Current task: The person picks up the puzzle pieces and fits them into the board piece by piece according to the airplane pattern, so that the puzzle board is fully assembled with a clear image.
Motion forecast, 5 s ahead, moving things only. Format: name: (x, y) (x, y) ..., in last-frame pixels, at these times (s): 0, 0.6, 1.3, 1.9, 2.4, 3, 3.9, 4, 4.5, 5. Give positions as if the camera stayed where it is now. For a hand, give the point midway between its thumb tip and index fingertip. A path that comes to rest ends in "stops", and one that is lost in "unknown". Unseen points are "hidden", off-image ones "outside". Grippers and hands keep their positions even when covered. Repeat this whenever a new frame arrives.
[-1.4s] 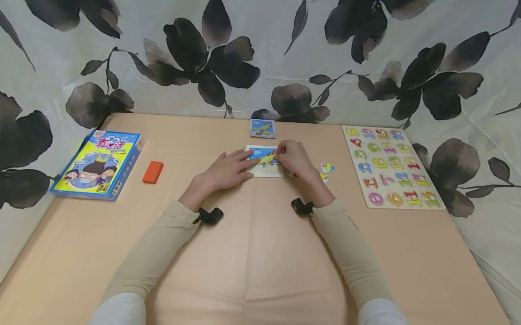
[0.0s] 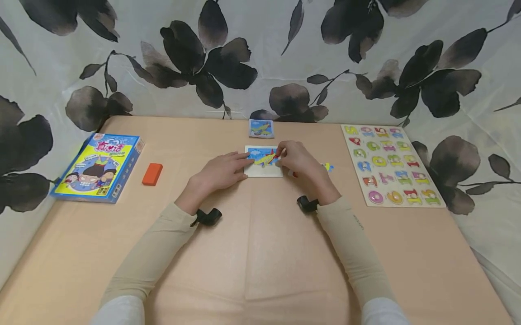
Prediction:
red, white and blue puzzle piece: (291, 173) (293, 172) (295, 170) (297, 171) (297, 171) (296, 171) (296, 169) (296, 169) (289, 166) (268, 168)
right hand: (276, 160) (291, 171) (293, 170) (296, 170) (296, 171) (295, 171) (296, 169) (296, 169) (289, 162) (268, 163)

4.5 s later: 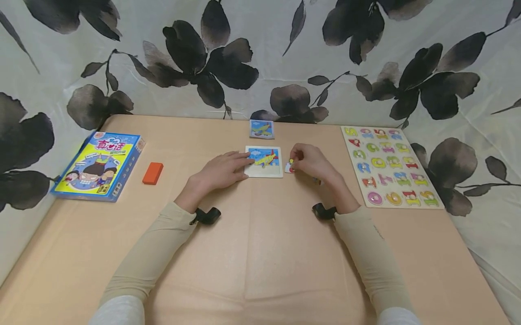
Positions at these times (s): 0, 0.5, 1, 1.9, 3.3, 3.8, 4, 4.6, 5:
red, white and blue puzzle piece: (290, 166) (269, 168) (258, 168) (254, 168) stops
yellow, blue and white puzzle piece: hidden (320, 179) (320, 179) (320, 179) (320, 179) (320, 179) (320, 179) (316, 179) (305, 176)
right hand: (290, 162) (269, 163) (260, 164) (254, 166) (304, 163) (325, 168) (322, 174) (319, 180) (309, 174)

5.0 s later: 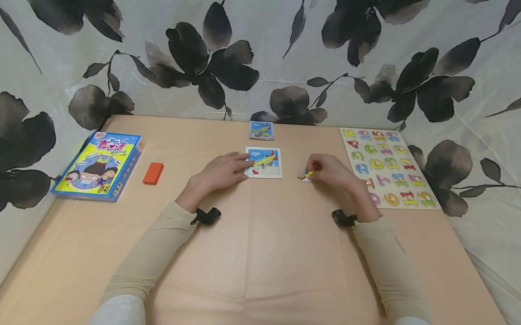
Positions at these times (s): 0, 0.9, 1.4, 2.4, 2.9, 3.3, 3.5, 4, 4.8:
yellow, blue and white puzzle piece: (305, 176) (267, 168) stops
right hand: (309, 175) (269, 165) (263, 166) (265, 168) (266, 169) (269, 169) (270, 170) (278, 166) (325, 164)

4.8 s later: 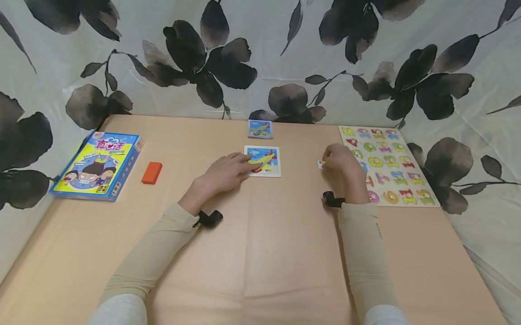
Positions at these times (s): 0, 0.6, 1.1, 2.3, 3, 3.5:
yellow, blue and white puzzle piece: (322, 164) (320, 166) (313, 163) (280, 164) (272, 167) (271, 167)
right hand: (323, 163) (324, 166) (315, 159) (280, 160) (272, 165) (272, 167)

